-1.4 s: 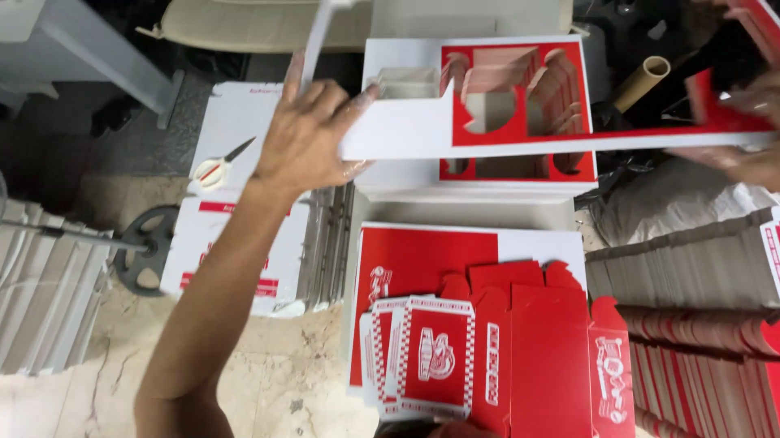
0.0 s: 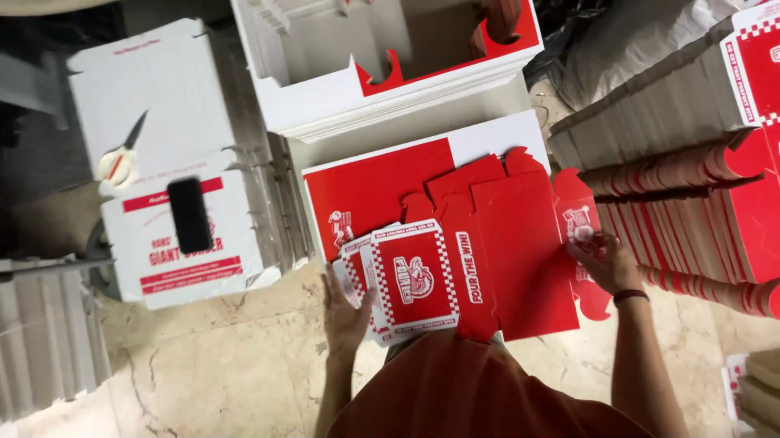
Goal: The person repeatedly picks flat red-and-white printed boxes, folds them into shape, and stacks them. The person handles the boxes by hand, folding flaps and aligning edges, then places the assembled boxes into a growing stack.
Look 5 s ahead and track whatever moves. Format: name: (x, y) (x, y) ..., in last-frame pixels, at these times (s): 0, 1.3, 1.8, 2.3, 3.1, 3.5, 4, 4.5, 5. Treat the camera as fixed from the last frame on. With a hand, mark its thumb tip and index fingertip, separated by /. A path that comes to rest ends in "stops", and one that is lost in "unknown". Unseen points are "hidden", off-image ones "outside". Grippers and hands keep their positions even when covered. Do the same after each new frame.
bunch of red-and-white box blanks: (475, 262) (404, 369) (372, 377) (437, 329) outside outside outside outside outside
bunch of red-and-white box blanks: (408, 164) (408, 164) (408, 164) (408, 164) (408, 164) (408, 164) (408, 164) (426, 214) (441, 208)
left hand: (375, 285)/(324, 259) (295, 286)/(292, 267) (290, 274)/(269, 231) (302, 258)/(287, 226) outside (691, 55)/outside (675, 55)/outside (359, 271)/(325, 260) (337, 281)/(330, 279)
right hand: (563, 244)/(587, 233) (588, 278)/(606, 262) (563, 331)/(579, 284) (562, 283)/(562, 302) outside outside outside (566, 245)/(570, 243) (547, 240)/(574, 246)

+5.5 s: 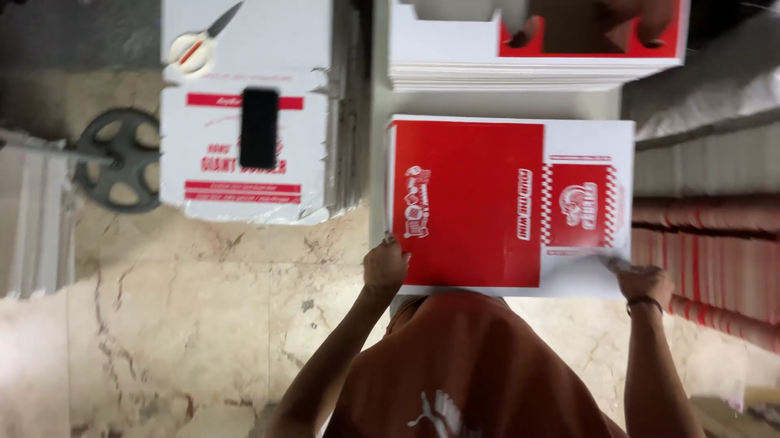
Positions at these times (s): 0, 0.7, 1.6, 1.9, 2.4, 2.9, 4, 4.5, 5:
bunch of red-and-white box blanks: (509, 207) (528, 207) (641, 343) (717, 300) (705, 283) (553, 268) (548, 251) (563, 253) (566, 260)
left hand: (410, 254)/(398, 246) (399, 254)/(382, 234) (406, 350)/(413, 325) (406, 260)/(379, 207) (350, 209)/(358, 178) (412, 312)/(385, 283) (562, 270)/(599, 233) (559, 277)/(590, 229) (558, 256)/(586, 219)
right hand: (604, 257)/(633, 276) (614, 278)/(609, 274) (714, 317)/(696, 306) outside outside (623, 313)/(616, 310) (622, 207)/(613, 232) (629, 180)/(622, 189) (635, 184)/(640, 214)

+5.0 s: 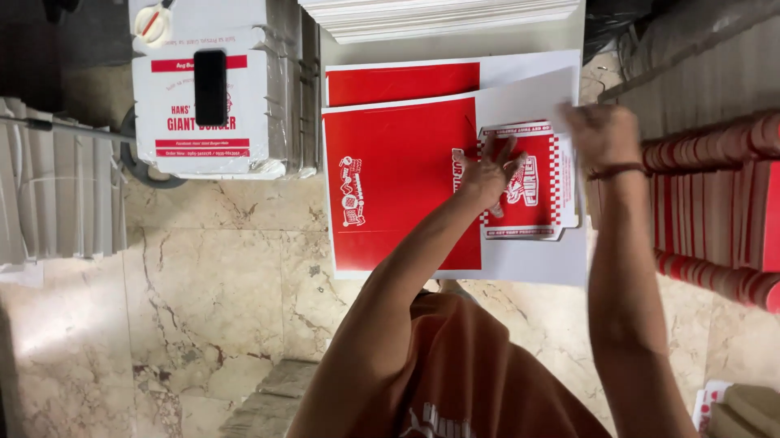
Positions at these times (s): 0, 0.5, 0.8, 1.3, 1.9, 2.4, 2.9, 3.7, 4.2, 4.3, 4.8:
bunch of red-and-white box blanks: (451, 189) (451, 171) (466, 166) (475, 180) (462, 179) (465, 187) (453, 186) (462, 182) (437, 214) (424, 219) (433, 181)
left hand: (495, 201)/(525, 159) (459, 242)/(503, 210) (481, 239)/(521, 201) (466, 230)/(498, 205) (424, 235)/(447, 207) (381, 253)/(419, 208) (371, 213)/(414, 190) (384, 148)/(378, 102) (346, 274)/(350, 278) (377, 297)/(381, 301) (527, 330)/(539, 322)
right hand: (558, 110)/(571, 146) (493, 261)/(479, 262) (502, 238)/(501, 239) (493, 238)/(498, 242) (499, 244)/(497, 244) (372, 248)/(376, 258) (358, 245)/(370, 258) (416, 257)/(404, 255) (499, 276)/(512, 280) (501, 250)/(521, 255) (614, 232)/(621, 227)

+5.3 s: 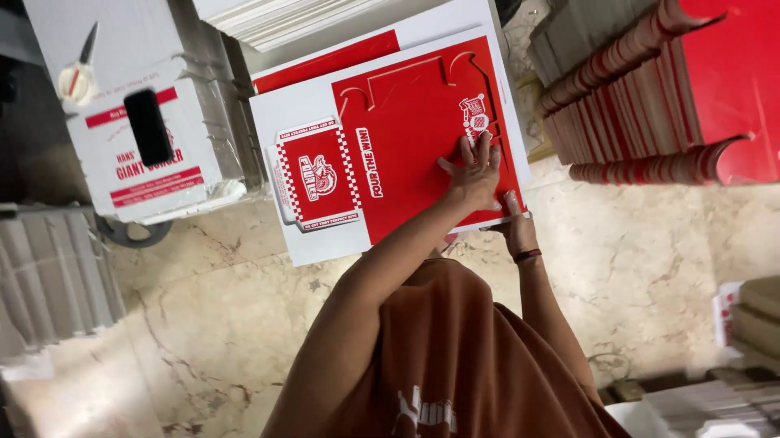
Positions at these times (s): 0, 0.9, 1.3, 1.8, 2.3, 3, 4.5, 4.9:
left hand: (494, 206)/(495, 149) (496, 173)/(502, 133) (476, 187)/(488, 148) (471, 160)/(498, 133) (444, 176)/(462, 150) (394, 211)/(401, 161) (356, 234)/(363, 208) (324, 232)/(284, 213)
right hand: (507, 190)/(500, 192) (507, 176)/(501, 202) (499, 166)/(506, 175) (501, 159)/(509, 167) (506, 163)/(523, 158) (397, 209)/(400, 224) (389, 207)/(398, 211) (520, 150)/(534, 147)

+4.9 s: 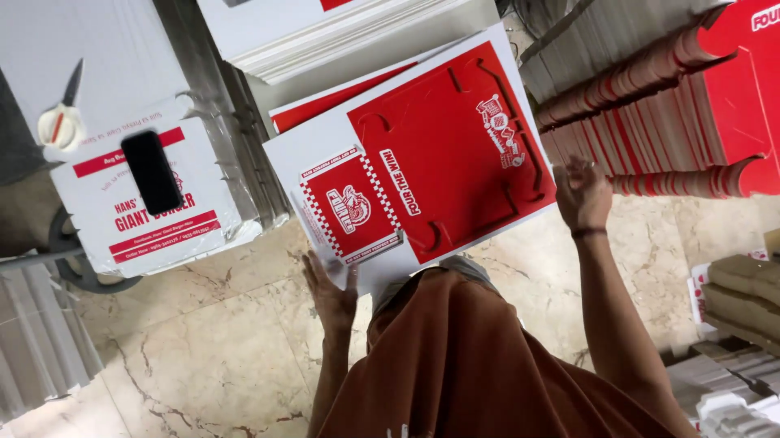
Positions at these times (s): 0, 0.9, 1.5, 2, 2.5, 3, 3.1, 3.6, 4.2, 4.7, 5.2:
bunch of red-and-white box blanks: (412, 164) (428, 166) (431, 173) (431, 173) (431, 173) (431, 173) (431, 173) (431, 173) (413, 170) (420, 182) (442, 141)
red-and-white cardboard offcut frames: hidden hidden (417, 83) (450, 112) outside outside outside outside outside stops
left hand: (362, 266)/(318, 250) (327, 262)/(327, 260) (153, 145)/(167, 166) (157, 135)/(163, 132) outside outside (279, 44)/outside (267, 52)/outside (348, 211)/(301, 205) (317, 212)/(308, 209) (287, 217)/(284, 205)
right hand: (547, 172)/(558, 167) (529, 153)/(544, 150) outside outside outside outside outside outside (494, 147)/(512, 114) (501, 149)/(509, 142) (544, 142)/(557, 126)

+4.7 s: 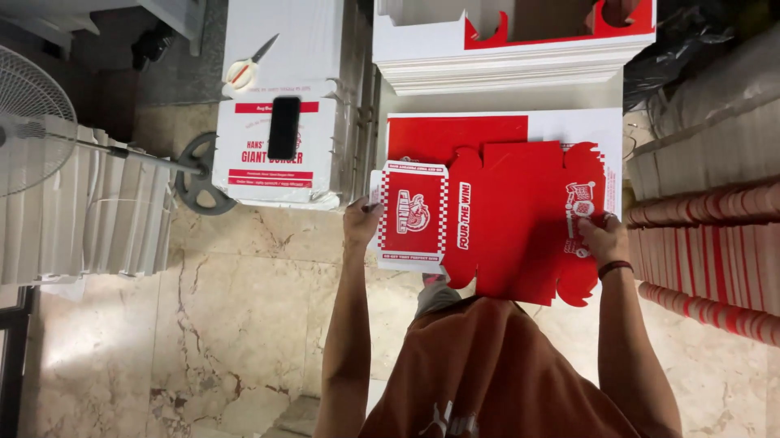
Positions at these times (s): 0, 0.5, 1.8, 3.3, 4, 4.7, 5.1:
bunch of red-and-white box blanks: (487, 221) (527, 188) (642, 206) outside stops
bunch of red-and-white printed sheets: (500, 131) (500, 131) (500, 131) (500, 131) (505, 192) (500, 187) (486, 193)
left hand: (387, 207)/(381, 203) (363, 198)/(364, 188) (529, 100)/(526, 60) (605, 131)/(613, 100) (406, 230)/(392, 215) (379, 229)/(372, 207) (371, 232)/(364, 217)
right hand: (579, 219)/(591, 217) (623, 220)/(643, 208) outside outside (603, 242)/(623, 249) (597, 249)/(592, 245) (568, 265)/(564, 268)

